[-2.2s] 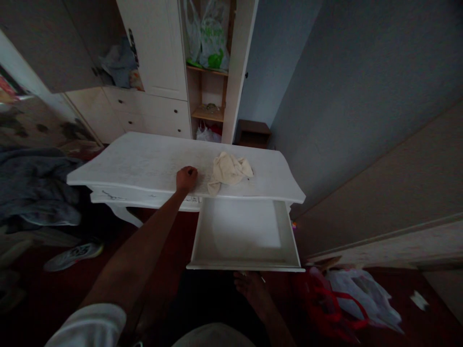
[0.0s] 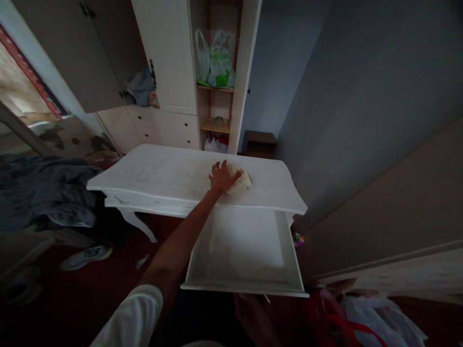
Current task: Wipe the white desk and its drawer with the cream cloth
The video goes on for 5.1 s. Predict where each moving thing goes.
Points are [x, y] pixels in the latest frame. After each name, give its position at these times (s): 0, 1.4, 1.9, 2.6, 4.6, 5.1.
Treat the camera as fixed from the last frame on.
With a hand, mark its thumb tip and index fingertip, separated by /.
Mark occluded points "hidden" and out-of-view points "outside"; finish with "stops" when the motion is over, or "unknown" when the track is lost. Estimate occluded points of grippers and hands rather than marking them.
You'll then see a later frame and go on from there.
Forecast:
cream cloth: hidden hidden [261, 225] [262, 235] [214, 260] [220, 230]

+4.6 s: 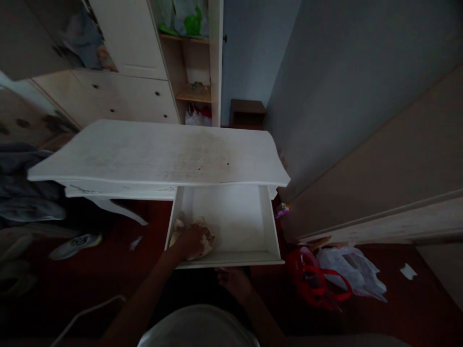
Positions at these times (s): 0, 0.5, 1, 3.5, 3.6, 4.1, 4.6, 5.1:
cream cloth: [197, 239] [201, 210] [203, 195] [243, 235] [237, 237] [190, 235] [189, 204] [174, 181]
left hand: [199, 245]/[208, 238] [198, 217]/[203, 205] [199, 197]/[200, 184] [266, 260]/[271, 262] [253, 261]/[260, 262] [174, 254]/[195, 245] [182, 209]/[190, 200] [168, 184]/[166, 172]
right hand: [223, 268]/[220, 266] [223, 269]/[222, 267] [224, 268]/[222, 266] [227, 260]/[225, 264] [226, 261]/[225, 265] [225, 270]/[222, 268] stops

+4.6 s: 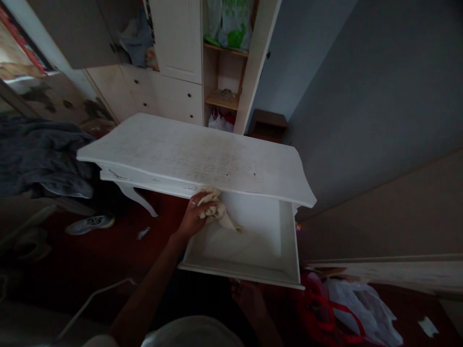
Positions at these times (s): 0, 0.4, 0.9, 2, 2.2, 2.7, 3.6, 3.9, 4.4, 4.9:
cream cloth: [213, 207] [214, 185] [240, 166] [233, 165] [233, 165] [233, 165] [233, 165] [233, 165] [233, 165] [221, 183]
white desk drawer: [245, 239] [243, 240] hidden [238, 237] [238, 236] [240, 218] [242, 199] stops
left hand: [208, 211]/[217, 204] [209, 187]/[211, 176] [243, 165]/[242, 153] [202, 162]/[203, 161] [202, 162]/[204, 162] stops

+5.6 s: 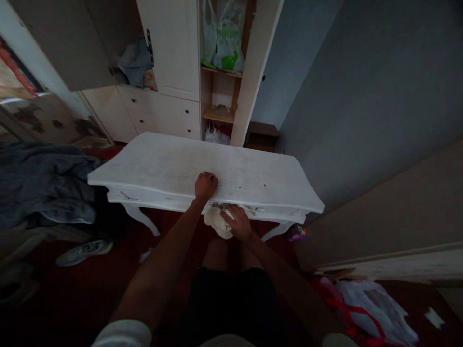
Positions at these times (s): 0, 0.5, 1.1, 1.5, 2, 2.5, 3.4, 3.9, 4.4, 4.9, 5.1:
cream cloth: [219, 220] [228, 223] [271, 225] [294, 223] [256, 217] [231, 217] [235, 228] [320, 201] [289, 178] [290, 183] [290, 183]
right hand: [225, 223]/[218, 216] [235, 225]/[227, 218] [280, 232]/[274, 218] [302, 219]/[304, 216] [257, 214]/[262, 211] [231, 214]/[238, 210] [239, 222]/[240, 217] [324, 198]/[327, 191] [293, 176]/[298, 171] [315, 184]/[314, 185] [312, 193]/[311, 188]

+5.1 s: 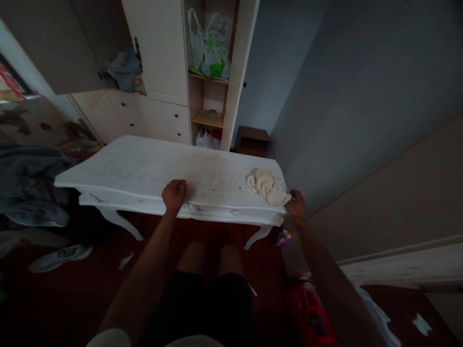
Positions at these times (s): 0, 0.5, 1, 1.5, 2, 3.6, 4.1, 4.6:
cream cloth: [267, 186] [267, 186] [267, 186] [267, 186] [267, 186] hidden [255, 185] [251, 236]
white desk drawer: [235, 214] [235, 214] [236, 215] [235, 223] [233, 238] [231, 259] [232, 261] [232, 263]
left hand: [183, 183]/[185, 182] [226, 218]/[229, 221] [235, 212]/[238, 215] [237, 232]/[238, 237] [235, 266]/[236, 275] [232, 303]/[234, 309] unknown

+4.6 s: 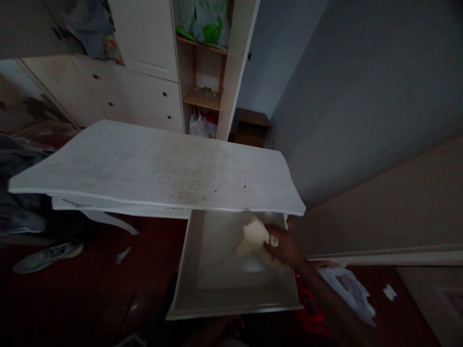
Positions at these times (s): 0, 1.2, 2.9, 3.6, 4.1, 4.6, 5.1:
cream cloth: [257, 239] [208, 224] [217, 257] [267, 256] [247, 231] [195, 232] hidden
white desk drawer: [236, 265] [240, 260] [240, 253] stops
right hand: [266, 241]/[258, 227] [207, 215]/[222, 206] [192, 293]/[192, 293] [266, 266]/[253, 248] [249, 226]/[250, 216] [192, 244]/[181, 229] unknown

